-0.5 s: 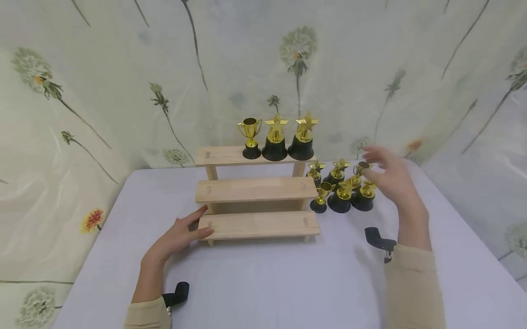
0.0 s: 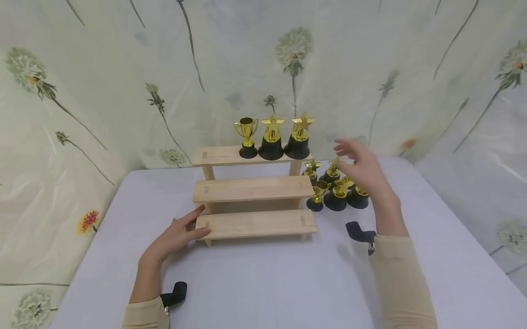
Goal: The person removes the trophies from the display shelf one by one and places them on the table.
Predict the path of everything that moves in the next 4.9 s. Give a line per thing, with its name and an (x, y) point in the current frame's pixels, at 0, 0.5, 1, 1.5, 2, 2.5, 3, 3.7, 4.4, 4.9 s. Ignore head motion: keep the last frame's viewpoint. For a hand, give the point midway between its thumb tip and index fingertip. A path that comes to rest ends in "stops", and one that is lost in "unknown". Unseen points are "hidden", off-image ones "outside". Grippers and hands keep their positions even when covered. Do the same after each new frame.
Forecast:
gold star trophy with black base: (298, 138) (298, 138) (298, 138) (298, 137) (300, 141) (302, 145) (307, 149) (315, 156) (323, 164) (326, 173)
right hand: (342, 151) (330, 141) (320, 127) (310, 118) (312, 122) (316, 127) (320, 131) (332, 137) (339, 145) (341, 158)

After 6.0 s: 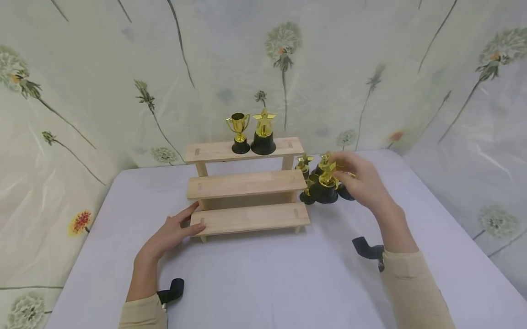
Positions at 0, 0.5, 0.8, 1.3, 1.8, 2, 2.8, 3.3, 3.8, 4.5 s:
gold star trophy with black base: (325, 184) (323, 194) (320, 200) (314, 208) stops
right hand: (339, 168) (335, 181) (332, 187) (325, 195) (325, 198) (326, 199) (322, 192) (317, 177) (311, 160) (295, 134)

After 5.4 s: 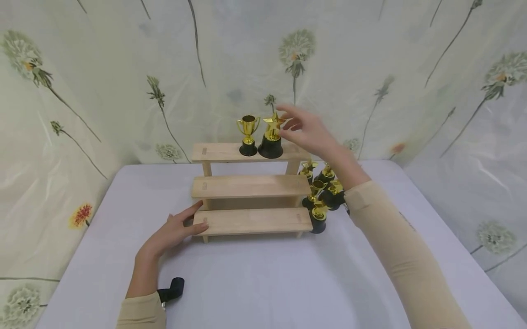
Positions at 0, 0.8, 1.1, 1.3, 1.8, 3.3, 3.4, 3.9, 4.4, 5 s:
gold star trophy with black base: (272, 137) (272, 137) (273, 137) (274, 138) (279, 141) (298, 153) (300, 154) (309, 157) (315, 162) (323, 172)
right hand: (286, 122) (280, 123) (281, 123) (283, 124) (289, 126) (310, 138) (313, 138) (324, 141) (329, 147) (335, 158)

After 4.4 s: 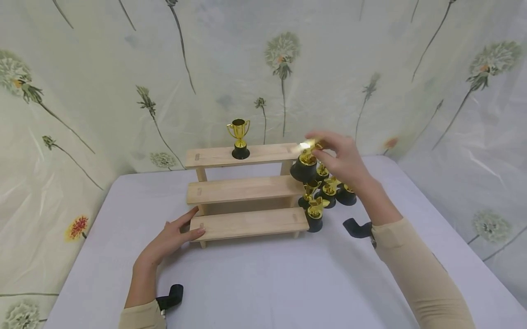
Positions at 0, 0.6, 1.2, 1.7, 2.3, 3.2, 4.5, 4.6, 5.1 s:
gold star trophy with black base: (306, 162) (315, 170) (327, 177) (334, 182) (340, 187) (338, 203) (337, 211) stops
right hand: (318, 146) (325, 156) (340, 161) (347, 166) (352, 172) (348, 190) (347, 200) stops

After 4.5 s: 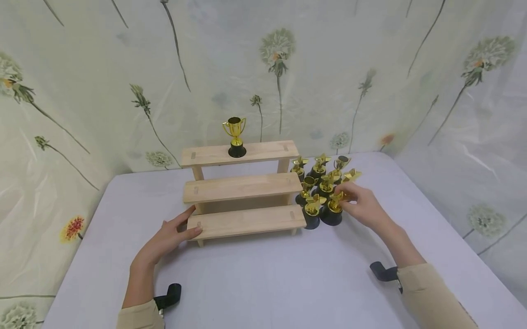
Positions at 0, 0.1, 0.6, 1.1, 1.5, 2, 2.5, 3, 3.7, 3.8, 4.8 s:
right hand: (344, 197) (344, 197) (344, 197) (344, 191) (338, 183) (329, 167) (311, 158) (301, 150) (283, 140) (280, 137) (255, 127)

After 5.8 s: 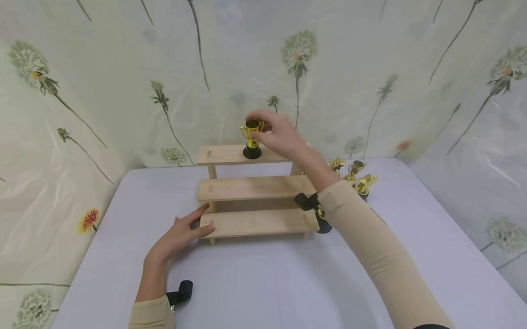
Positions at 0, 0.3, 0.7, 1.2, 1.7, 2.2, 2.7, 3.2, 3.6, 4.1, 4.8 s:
gold cup trophy with black base: (252, 139) (253, 141) (262, 142) (270, 145) (279, 147) (289, 149) (296, 152) (309, 154) (320, 155) (335, 161) (349, 168)
right hand: (258, 129) (260, 130) (268, 130) (276, 134) (286, 136) (295, 138) (305, 140) (317, 142) (328, 145) (342, 149) (358, 157)

